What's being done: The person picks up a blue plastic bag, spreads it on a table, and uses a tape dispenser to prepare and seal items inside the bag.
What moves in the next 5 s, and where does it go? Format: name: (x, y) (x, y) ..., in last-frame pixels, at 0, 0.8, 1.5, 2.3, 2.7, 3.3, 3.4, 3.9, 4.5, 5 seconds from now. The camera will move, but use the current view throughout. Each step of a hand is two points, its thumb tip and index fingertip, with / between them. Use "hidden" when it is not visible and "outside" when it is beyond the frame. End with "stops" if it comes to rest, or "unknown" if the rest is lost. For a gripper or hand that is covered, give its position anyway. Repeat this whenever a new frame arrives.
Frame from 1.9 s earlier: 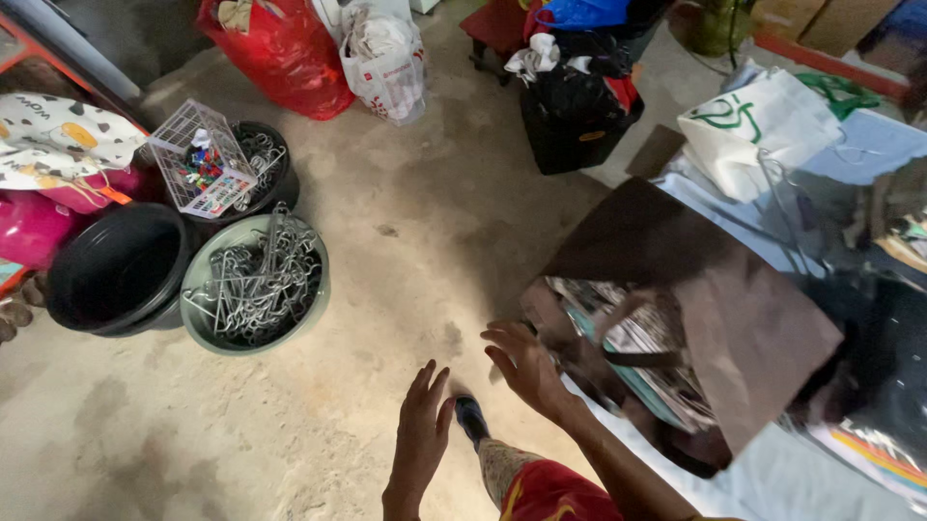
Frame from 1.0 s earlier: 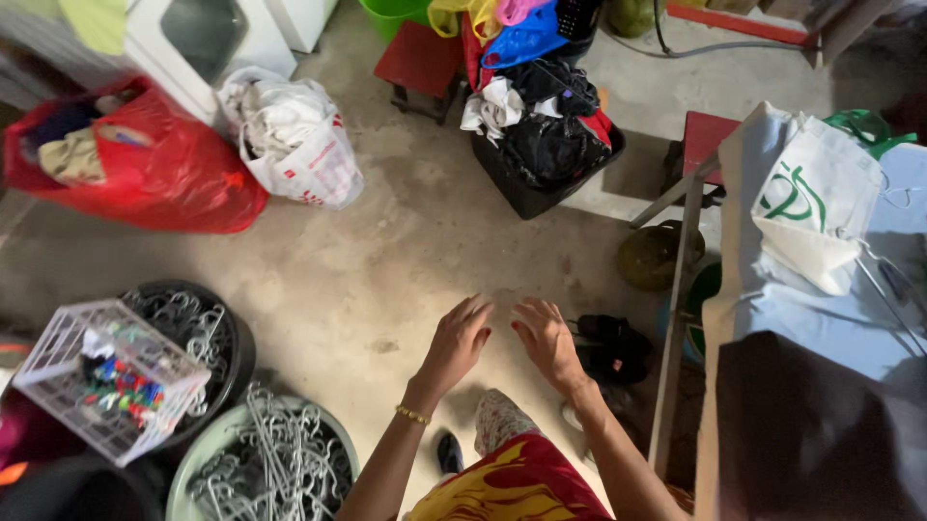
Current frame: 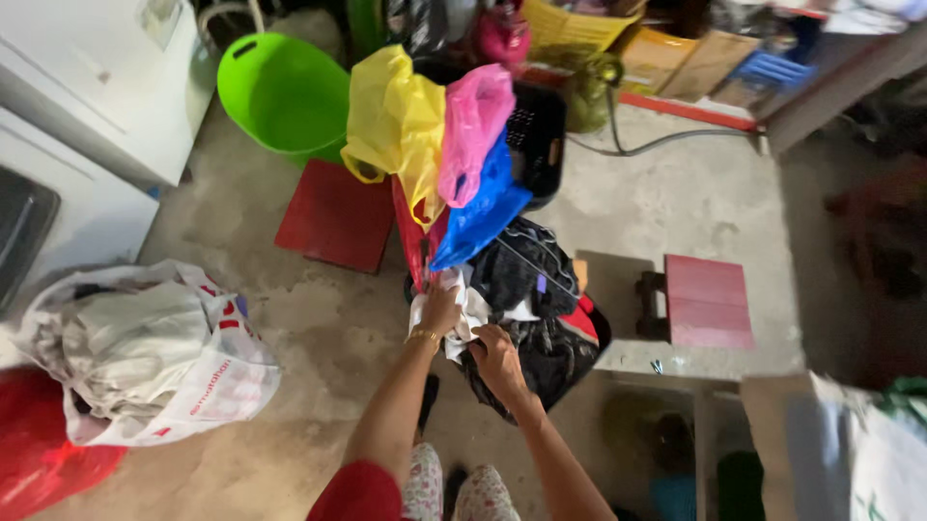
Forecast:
blue plastic bag: (484, 207) (535, 299) (681, 357) outside outside outside outside outside outside outside
pink plastic bag: (472, 127) (472, 127) (342, 121) hidden hidden hidden hidden hidden hidden hidden
left hand: (460, 301)/(460, 283) (564, 397)/(568, 396) (503, 225)/(467, 208) outside outside outside outside outside outside outside
right hand: (474, 348)/(476, 333) (550, 320)/(543, 311) (635, 428)/(617, 438) outside outside outside outside outside outside outside

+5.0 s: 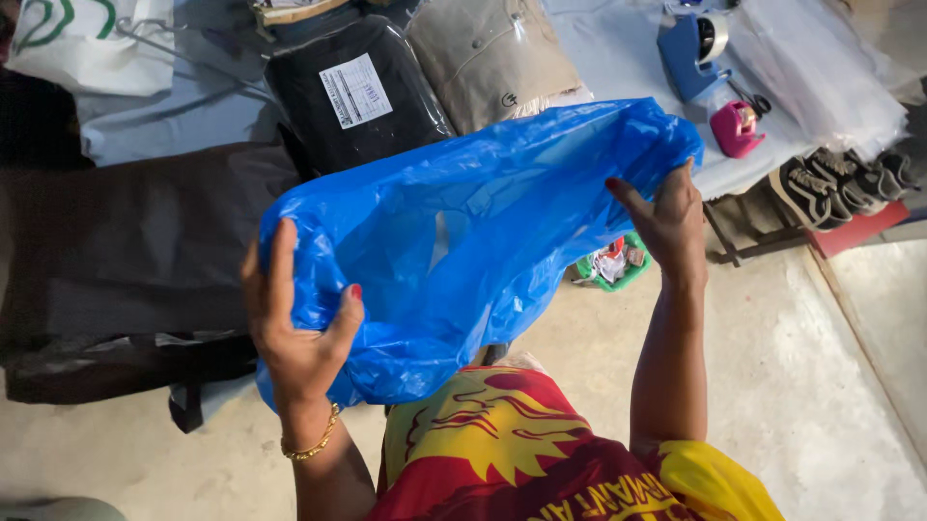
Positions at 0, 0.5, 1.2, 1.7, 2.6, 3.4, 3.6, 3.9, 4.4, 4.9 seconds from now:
blue plastic bag: (471, 239) (551, 156) (471, 201) (425, 127) (450, 132) (430, 126) stops
left hand: (354, 289)/(284, 232) (436, 197)/(373, 129) (660, 403)/(726, 357) (554, 303)/(575, 265) (446, 146)/(414, 98) (467, 186)/(441, 183) (439, 177)/(417, 188) (429, 166)/(412, 179) (458, 163)/(427, 113) (339, 140)/(269, 126)
right hand: (606, 183)/(640, 142) (725, 79)/(779, 32) (554, 138)/(570, 89) (593, 81)/(572, 59) (647, 79)/(632, 41) (490, 136)/(481, 122) (494, 141)/(475, 113) (483, 129)/(490, 122) (478, 131)/(467, 91) (491, 131)/(478, 94)

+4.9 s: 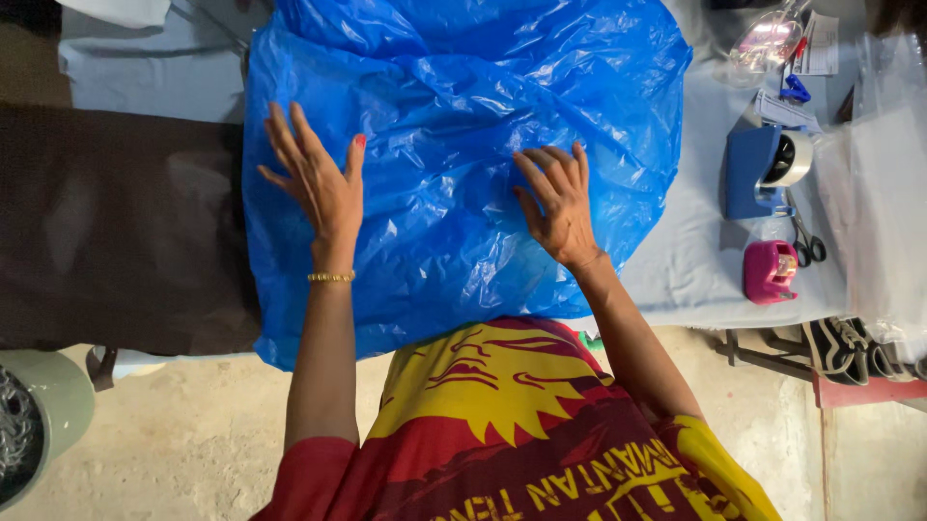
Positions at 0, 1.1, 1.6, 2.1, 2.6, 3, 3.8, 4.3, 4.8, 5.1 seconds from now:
left hand: (364, 137)/(296, 100) (358, 110)/(350, 97) (454, 193)/(436, 144) (451, 180)/(446, 171) (445, 170)/(435, 162) (442, 173)/(431, 176) (465, 206)/(446, 157) (459, 201)/(445, 148) (458, 169)/(449, 168) (456, 165)/(441, 166)
right hand: (520, 189)/(520, 150) (522, 177)/(503, 139) (517, 159)/(510, 135) (519, 171)/(518, 159) (506, 148)/(506, 137) (504, 143)/(509, 135) (468, 134)/(458, 91) (524, 128)/(521, 90) (509, 171)/(512, 156) (504, 169)/(496, 137)

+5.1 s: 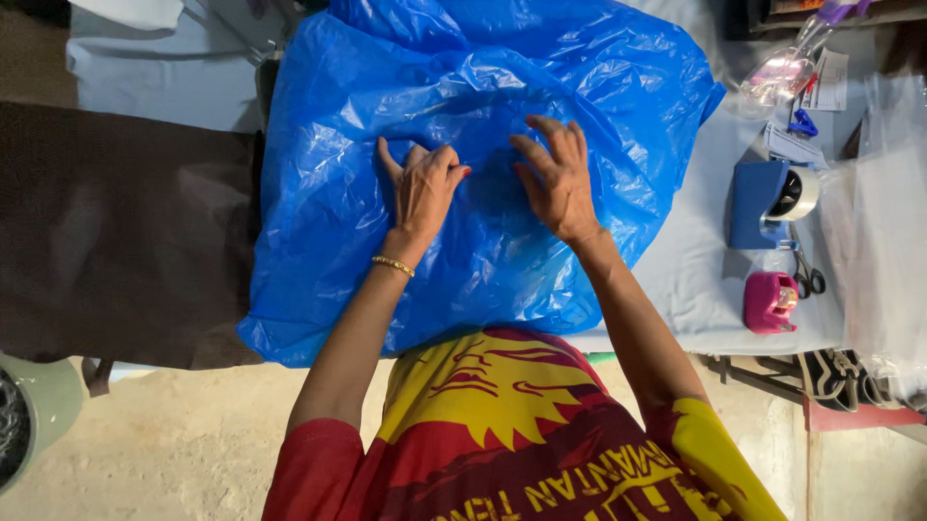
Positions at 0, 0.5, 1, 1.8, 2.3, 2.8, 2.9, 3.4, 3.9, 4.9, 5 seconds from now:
blue plastic bag: (468, 174) (461, 185) (492, 180) (553, 118) (511, 89) (542, 131) (505, 147) (449, 217) (454, 184) (478, 170) (476, 164)
left hand: (469, 170)/(455, 171) (500, 221)/(497, 181) (511, 223)/(505, 188) (492, 91)/(577, 65) (291, 228)/(209, 162) (465, 174)/(449, 107) (418, 157)/(396, 102) (214, 236)/(183, 198) (443, 284)/(455, 228) (482, 180)/(497, 148) (531, 264)/(518, 232)
right hand: (518, 177)/(512, 145) (648, 165)/(696, 163) (693, 174)/(705, 125) (878, 249)/outside (520, 258)/(517, 245) (560, 256)/(563, 225) (554, 274)/(557, 238) (573, 301)/(547, 272) (483, 92)/(493, 6) (559, 154)/(540, 130) (549, 109)/(530, 77)

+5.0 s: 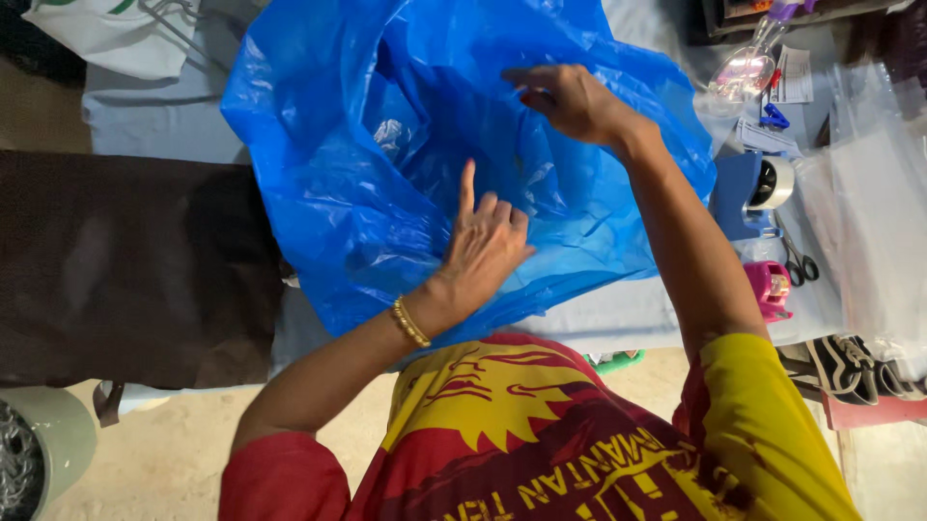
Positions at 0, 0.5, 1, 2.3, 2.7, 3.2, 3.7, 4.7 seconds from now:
blue plastic bag: (463, 159) (466, 167) (475, 179) (473, 180) (471, 179) (463, 183) (461, 187) (455, 189)
left hand: (522, 251)/(507, 221) (474, 286)/(483, 272) (504, 231)/(478, 154) (507, 225)/(490, 205) (499, 216)/(486, 211) (489, 209)/(477, 217) (478, 208)/(470, 216) (525, 221)/(504, 170)
right hand: (527, 104)/(507, 77) (514, 82)/(520, 30) (536, 134)/(533, 114) (536, 178)/(529, 174) (530, 182)/(524, 169) (522, 169)/(524, 149) (525, 157)/(529, 150) (511, 196)/(524, 151)

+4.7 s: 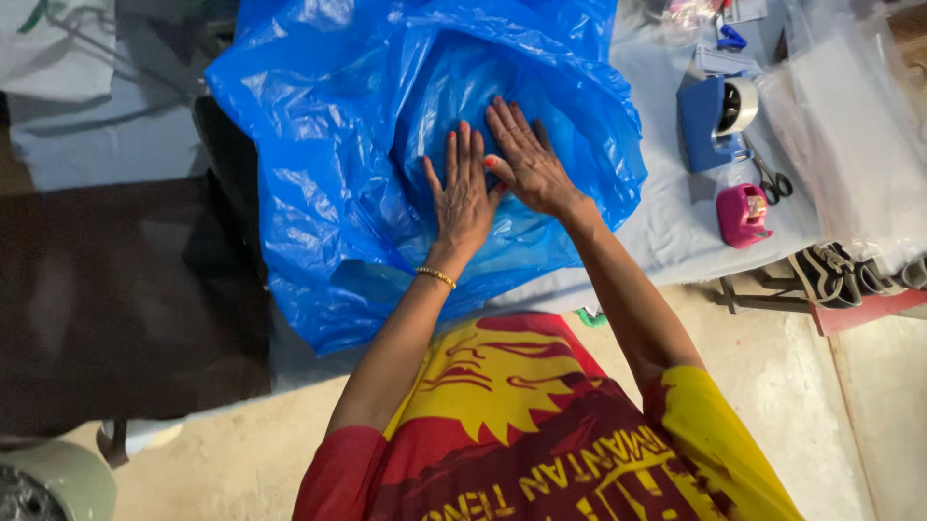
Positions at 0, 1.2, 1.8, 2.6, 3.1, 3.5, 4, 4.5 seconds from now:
blue plastic bag: (427, 159) (368, 144) stops
strip of clear tape: hidden (738, 156) (724, 179) (719, 186) (746, 179) (663, 233) (535, 252) (510, 261)
left hand: (504, 185)/(474, 134) (722, 201)/(719, 175) (711, 196)/(711, 184) (700, 194)/(703, 178) (713, 157)/(700, 160) (671, 221)/(656, 222) (535, 246)/(531, 235) (498, 234)/(495, 227)
right hand: (486, 162)/(492, 110) (734, 167)/(751, 147) (728, 191)/(738, 174) (717, 194)/(722, 178) (793, 193)/(819, 148) (670, 234)/(685, 178) (541, 265)/(545, 207) (557, 199)/(571, 161)

